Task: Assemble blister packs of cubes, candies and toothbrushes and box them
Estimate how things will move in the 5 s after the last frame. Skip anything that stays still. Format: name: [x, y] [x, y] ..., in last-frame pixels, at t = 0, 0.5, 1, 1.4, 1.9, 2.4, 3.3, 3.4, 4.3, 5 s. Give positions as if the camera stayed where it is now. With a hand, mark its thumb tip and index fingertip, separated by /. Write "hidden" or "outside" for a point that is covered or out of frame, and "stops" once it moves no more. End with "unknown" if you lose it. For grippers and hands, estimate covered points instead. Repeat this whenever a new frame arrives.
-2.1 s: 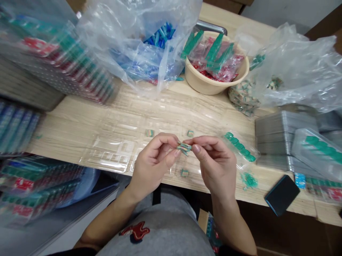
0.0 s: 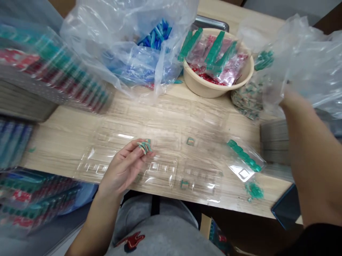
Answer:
stack of small green and orange striped packets: [145, 146] [137, 155] [152, 168] [139, 185] [76, 171] [109, 161] [120, 153] [120, 154] [68, 172] hidden
clear plastic blister tray: [99, 164] [99, 164] [99, 164] [99, 164] [99, 164] [99, 164] [99, 155] [98, 156] [53, 161] [102, 164]
left hand: [144, 147]/[143, 141] [136, 157]/[135, 150] [150, 170]/[151, 167] [135, 186]/[136, 178] [72, 171]/[70, 168] [100, 163]/[99, 158] [116, 154]/[120, 151] [117, 156]/[120, 153] [55, 156]/[52, 146] [107, 171]/[125, 162]

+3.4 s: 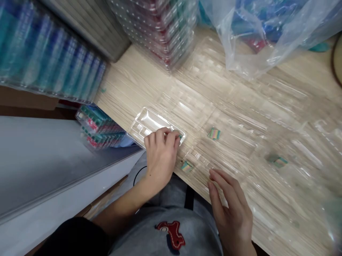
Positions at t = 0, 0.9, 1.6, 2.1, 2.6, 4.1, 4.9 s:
stack of small green and orange striped packets: [178, 137] [126, 131] hidden hidden hidden [153, 153] [153, 153]
clear plastic blister tray: [156, 128] [118, 113] [159, 140] [164, 146] stops
left hand: [176, 139]/[178, 135] [122, 111]/[120, 99] [162, 149]/[182, 150] unknown
right hand: [212, 184]/[208, 172] [221, 189]/[217, 177] unknown

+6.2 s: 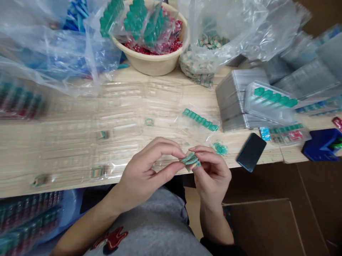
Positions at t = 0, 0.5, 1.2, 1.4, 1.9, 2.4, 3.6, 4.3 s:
stack of small green and orange striped packets: [191, 161] [192, 161] [187, 158] [185, 155] [184, 154] [160, 135] [147, 81] [151, 91]
left hand: [181, 163]/[187, 159] [178, 156]/[184, 154] [175, 156]/[182, 154] [174, 156]/[180, 152] [175, 159]/[181, 152] [157, 135]/[156, 132] [121, 136]/[123, 128] [110, 133]/[114, 126]
right hand: [188, 163]/[198, 156] [190, 165]/[197, 157] [185, 162]/[190, 159] [184, 159]/[188, 157] [184, 157]/[187, 155] [197, 118]/[197, 116] [150, 86]/[151, 86] [155, 89]/[152, 91]

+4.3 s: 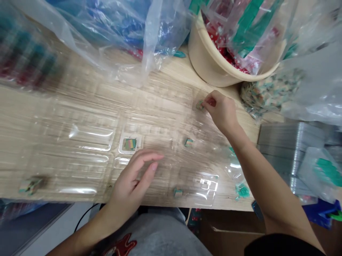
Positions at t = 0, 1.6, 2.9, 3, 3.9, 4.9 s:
stack of small green and orange striped packets: hidden hidden outside [268, 253] [246, 227] [203, 180]
left hand: [152, 163]/[163, 158] [144, 163]/[145, 157] outside outside outside [209, 198]/[209, 191]
right hand: [204, 104]/[201, 105] [310, 75]/[297, 83] outside outside outside [216, 207]/[225, 206]

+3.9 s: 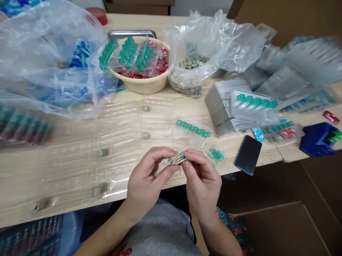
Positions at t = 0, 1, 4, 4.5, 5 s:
stack of small green and orange striped packets: [177, 159] [157, 151] [109, 120] stops
stack of small green and orange striped packets: hidden hidden hidden [204, 41] [196, 141]
left hand: [177, 164]/[176, 156] [145, 152]/[146, 148] [44, 157]/[47, 152] [101, 140]/[106, 138] [183, 147]/[184, 146]
right hand: [181, 162]/[184, 155] [154, 157]/[152, 150] [192, 63]/[188, 64] [201, 47]/[203, 46] [194, 144]/[197, 136]

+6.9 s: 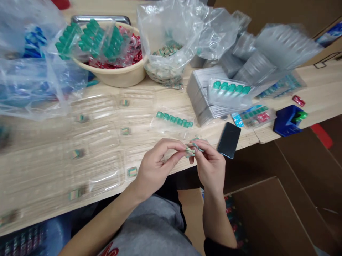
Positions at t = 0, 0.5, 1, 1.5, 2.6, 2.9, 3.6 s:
stack of small green and orange striped packets: [192, 149] [189, 152] [189, 155] [186, 154] [122, 154] outside [5, 167]
left hand: [183, 151]/[185, 150] [180, 152]/[184, 149] [181, 154]/[184, 152] [178, 154]/[184, 149] [96, 161]/[103, 156] outside outside/[5, 165]
right hand: [191, 148]/[190, 144] [191, 154]/[188, 144] [191, 156]/[189, 131] [189, 154]/[191, 124] [119, 165]/[119, 144] unknown

